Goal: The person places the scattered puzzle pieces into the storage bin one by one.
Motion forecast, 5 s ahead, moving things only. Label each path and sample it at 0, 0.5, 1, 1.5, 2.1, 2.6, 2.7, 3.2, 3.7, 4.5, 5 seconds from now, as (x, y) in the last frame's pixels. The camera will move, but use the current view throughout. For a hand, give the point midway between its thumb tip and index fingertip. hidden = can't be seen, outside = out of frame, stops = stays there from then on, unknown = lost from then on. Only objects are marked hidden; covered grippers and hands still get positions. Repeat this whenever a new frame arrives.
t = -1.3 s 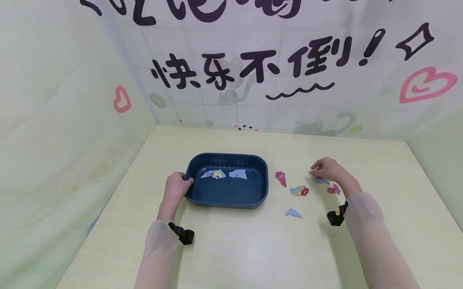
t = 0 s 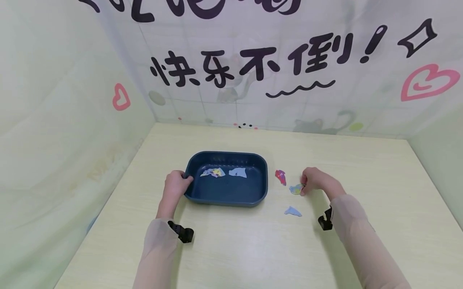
blue, yellow-green and red puzzle piece: (297, 189) (297, 189) (298, 189) (296, 182) (288, 164) (279, 153) (278, 152) (264, 151) (249, 154) (226, 164) (217, 171)
right hand: (294, 189) (294, 189) (293, 190) (292, 183) (283, 166) (274, 155) (272, 154) (259, 153) (243, 155) (221, 162) (214, 168)

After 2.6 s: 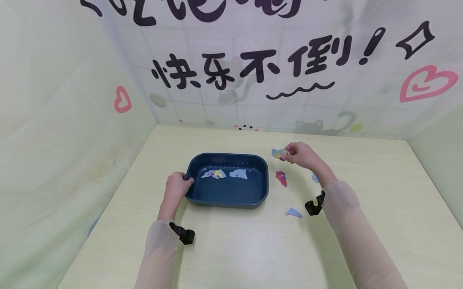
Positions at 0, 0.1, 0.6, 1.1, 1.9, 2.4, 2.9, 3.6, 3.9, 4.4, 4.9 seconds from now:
blue, yellow-green and red puzzle piece: (280, 153) (278, 152) (265, 152) (250, 155) (227, 165) (219, 172) (212, 181) (208, 184) stops
right hand: (275, 155) (273, 155) (260, 154) (244, 156) (222, 163) (215, 169) (209, 177) stops

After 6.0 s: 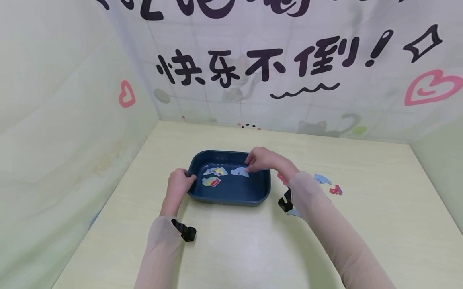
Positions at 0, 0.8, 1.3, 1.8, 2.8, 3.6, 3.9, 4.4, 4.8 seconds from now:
right hand: (238, 167) (260, 160) (273, 165) (278, 174) (275, 177) (274, 179) (271, 180) (274, 175) (278, 169)

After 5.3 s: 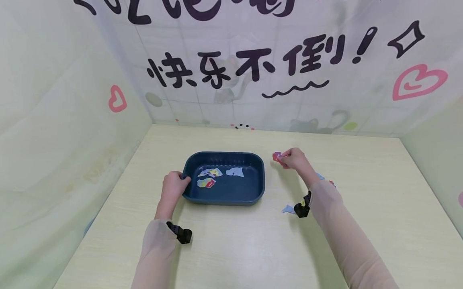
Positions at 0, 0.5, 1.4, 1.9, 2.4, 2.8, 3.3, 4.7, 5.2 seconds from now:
red and purple puzzle piece: (279, 158) (276, 153) (257, 150) (240, 160) (233, 171) (230, 175) (229, 177) (227, 181) (227, 181)
right hand: (272, 159) (271, 154) (252, 150) (234, 159) (226, 169) (222, 173) (220, 174) (219, 174) (227, 167)

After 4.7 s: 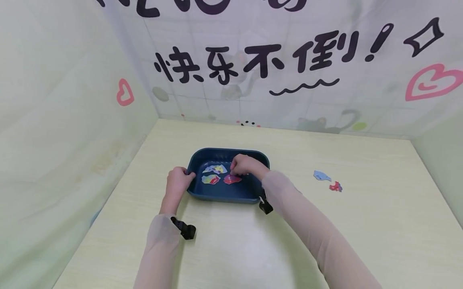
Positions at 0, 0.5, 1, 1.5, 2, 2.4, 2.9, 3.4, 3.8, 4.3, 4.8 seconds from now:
right hand: (224, 171) (232, 165) (246, 160) (269, 167) (282, 195) (286, 205) (284, 206) (283, 204) (284, 200) (284, 201) (288, 203)

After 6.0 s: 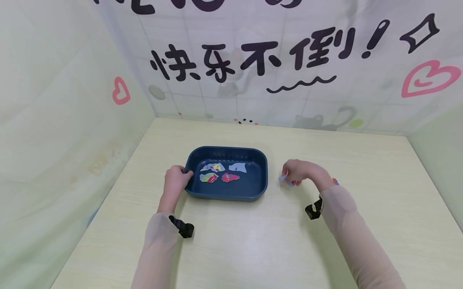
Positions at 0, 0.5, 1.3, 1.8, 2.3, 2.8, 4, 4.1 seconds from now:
light blue triangular puzzle piece: (286, 180) (282, 162) (252, 158) (249, 162) (253, 167) stops
right hand: (277, 181) (274, 162) (243, 158) (239, 161) (242, 163) (238, 161) (242, 165) (242, 163)

